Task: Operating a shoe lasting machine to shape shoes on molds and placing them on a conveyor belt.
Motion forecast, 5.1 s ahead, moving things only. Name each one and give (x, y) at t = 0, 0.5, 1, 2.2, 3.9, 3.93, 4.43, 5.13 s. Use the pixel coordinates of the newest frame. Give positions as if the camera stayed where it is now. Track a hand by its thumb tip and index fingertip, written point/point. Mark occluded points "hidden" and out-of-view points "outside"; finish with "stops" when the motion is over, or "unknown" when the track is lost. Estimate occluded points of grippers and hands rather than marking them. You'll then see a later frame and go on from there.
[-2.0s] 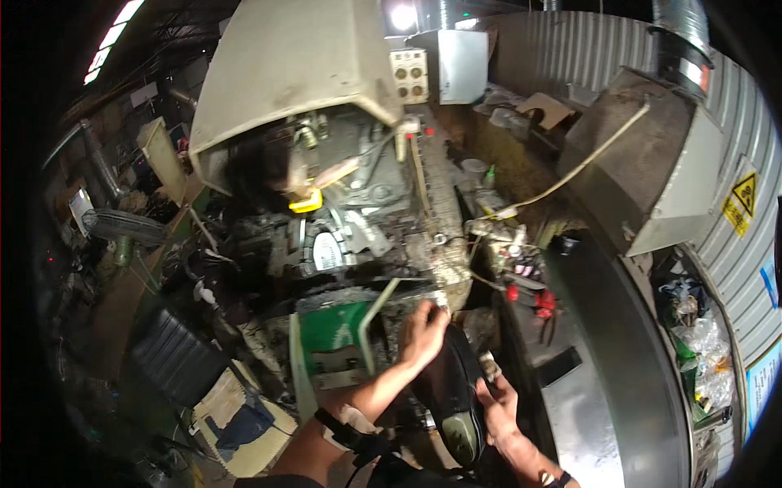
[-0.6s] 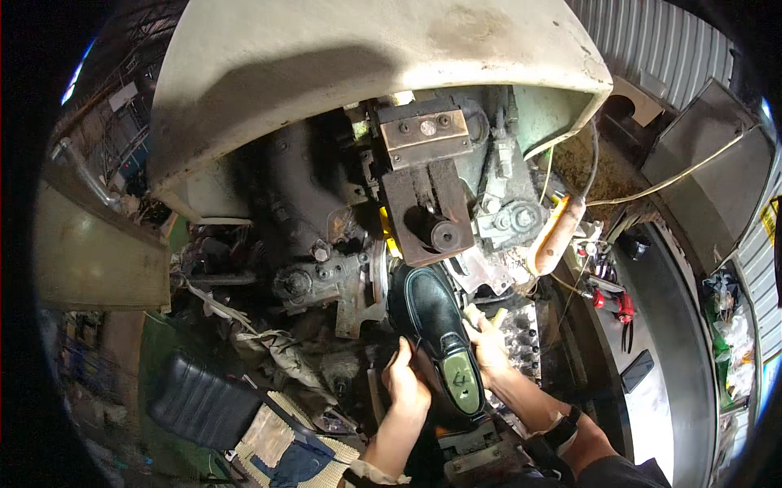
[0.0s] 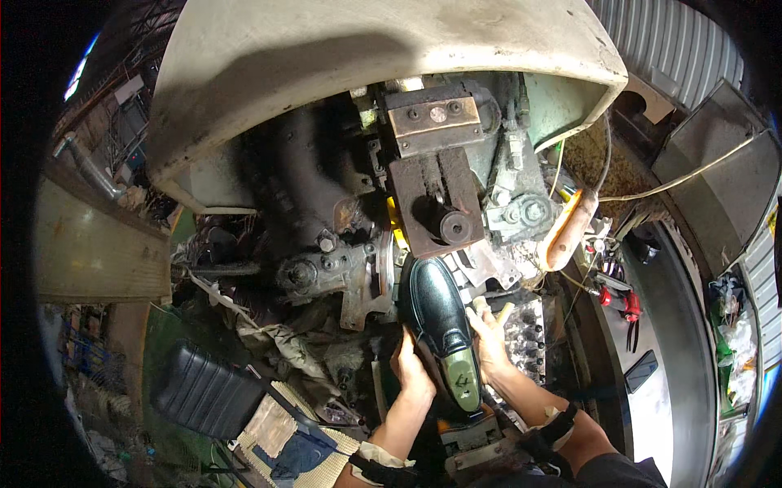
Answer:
left hand: (406, 327)/(419, 324) (375, 438)/(374, 436) (353, 422)/(352, 411) unknown
right hand: (470, 313)/(474, 299) (502, 335)/(504, 323) (517, 343)/(516, 328) (637, 403)/(642, 378) (565, 405)/(569, 376) (554, 403)/(559, 371) (471, 372)/(479, 319) (448, 403)/(493, 330)

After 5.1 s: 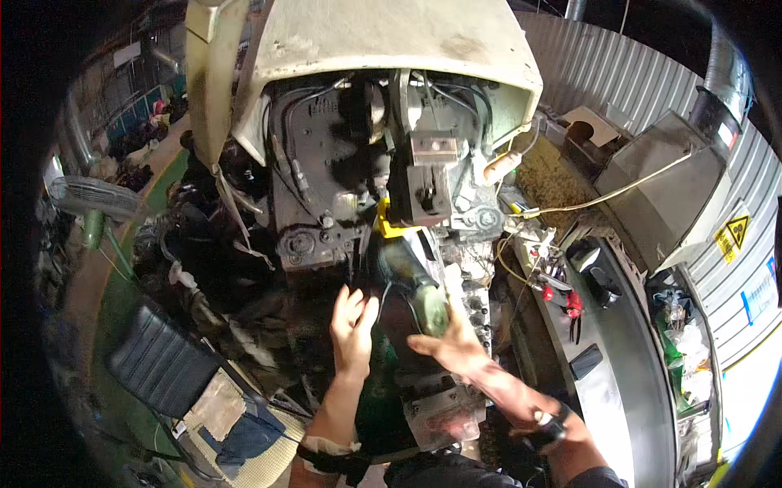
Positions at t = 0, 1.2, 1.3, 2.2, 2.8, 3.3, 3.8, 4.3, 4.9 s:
black loafer on green last marked 4: (409, 283) (625, 433) (638, 448) (646, 485) (646, 485) (646, 485) (646, 485) (646, 485) hidden
black leather loafer upper: (602, 287) (602, 287) (602, 287) (602, 287) (595, 423) (612, 454) (560, 431) (542, 442) (543, 434)
green shoe last with white insole: (585, 255) (585, 255) (585, 255) (585, 255) (626, 320) (630, 412) (608, 433) (593, 450) (594, 444)
left hand: (377, 301)/(363, 284) (584, 390)/(575, 385) (570, 385)/(564, 379) (611, 302)/(612, 287) (608, 321)/(619, 315) (591, 448)/(599, 454) (617, 408)/(610, 408) (601, 423)/(593, 413) (607, 396)/(597, 391)
right hand: (412, 342)/(454, 281) (639, 448)/(637, 443) (649, 459)/(644, 458) (626, 438)/(618, 445) (623, 436)/(620, 430) (619, 479)/(619, 478) (570, 455)/(581, 450) (561, 464)/(584, 459) (602, 429)/(594, 429)

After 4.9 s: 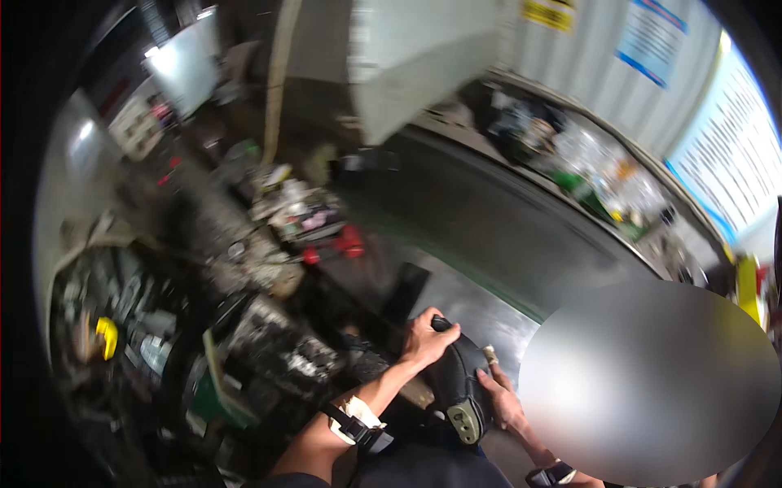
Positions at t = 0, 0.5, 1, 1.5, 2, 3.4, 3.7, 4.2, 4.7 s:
black leather loafer upper: (457, 372) (237, 387) (179, 366) (173, 360) (178, 363) (163, 364) stops
green shoe last with white insole: (462, 409) (216, 438) (166, 404) (161, 392) (174, 394) stops
left hand: (459, 326)/(441, 326) (169, 354)/(181, 353) (167, 393)/(174, 380) (169, 382)/(174, 370) (184, 382)/(188, 375) (182, 380)/(189, 376) (182, 380)/(187, 375) (189, 380)/(190, 376) (191, 405)/(192, 404)
right hand: (479, 372)/(489, 358) (240, 383)/(242, 377) (185, 362)/(190, 350) (188, 353)/(192, 345) (189, 350)/(201, 332) (185, 353)/(196, 336) (188, 352)/(201, 335) (189, 351)/(199, 335) (204, 347)/(221, 324)

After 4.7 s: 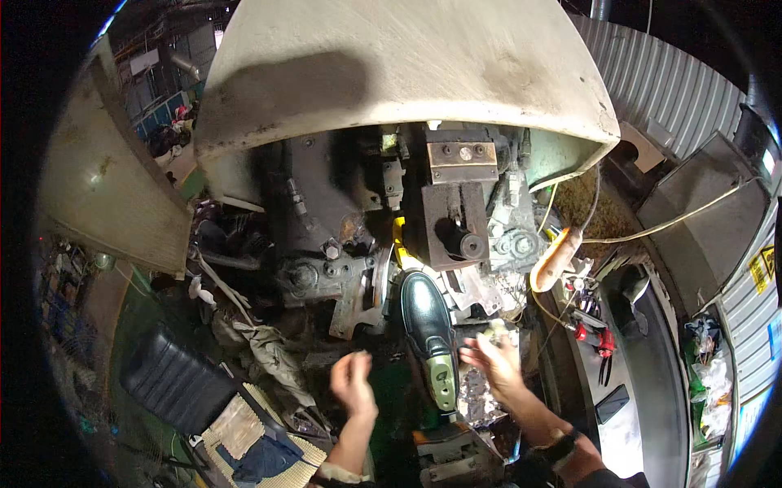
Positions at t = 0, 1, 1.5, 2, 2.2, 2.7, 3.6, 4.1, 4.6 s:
right hand: (480, 341)/(490, 327) (485, 373)/(489, 346) (482, 369)/(485, 341) (480, 369)/(485, 352) (477, 372)/(484, 364) (477, 373)/(494, 368) (480, 352)/(483, 336) (390, 341)/(384, 314) (422, 361)/(452, 307)

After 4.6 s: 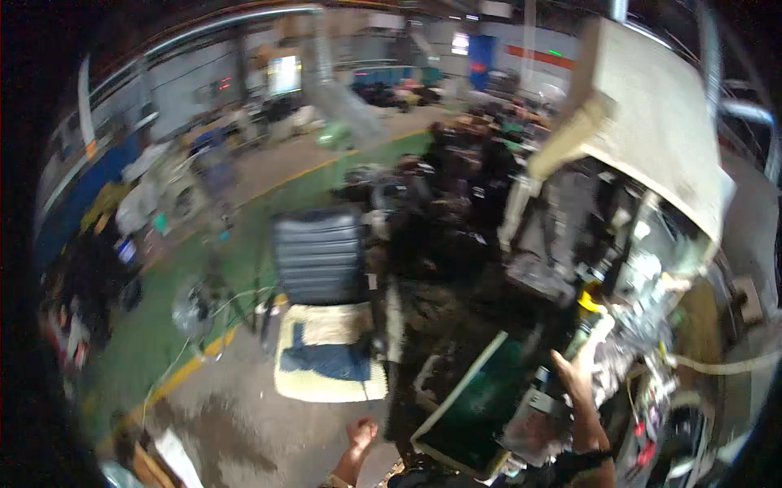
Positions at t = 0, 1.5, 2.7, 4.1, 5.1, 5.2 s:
green shoe last with white insole: hidden outside (687, 487) hidden outside hidden
left hand: (376, 416)/(378, 417) outside outside outside outside outside

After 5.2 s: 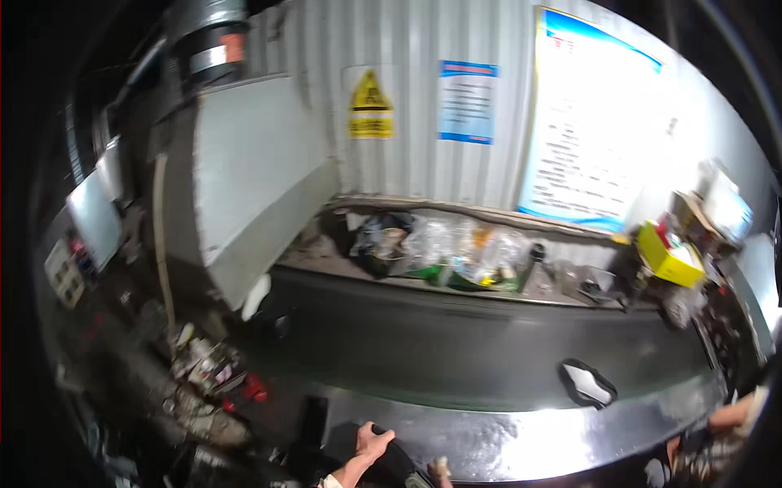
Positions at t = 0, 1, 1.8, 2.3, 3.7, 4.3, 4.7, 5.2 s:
black leather loafer upper: (397, 464) outside outside outside outside outside outside outside
right hand: outside/(435, 463) outside outside/(156, 479) outside/(159, 481) outside outside outside outside

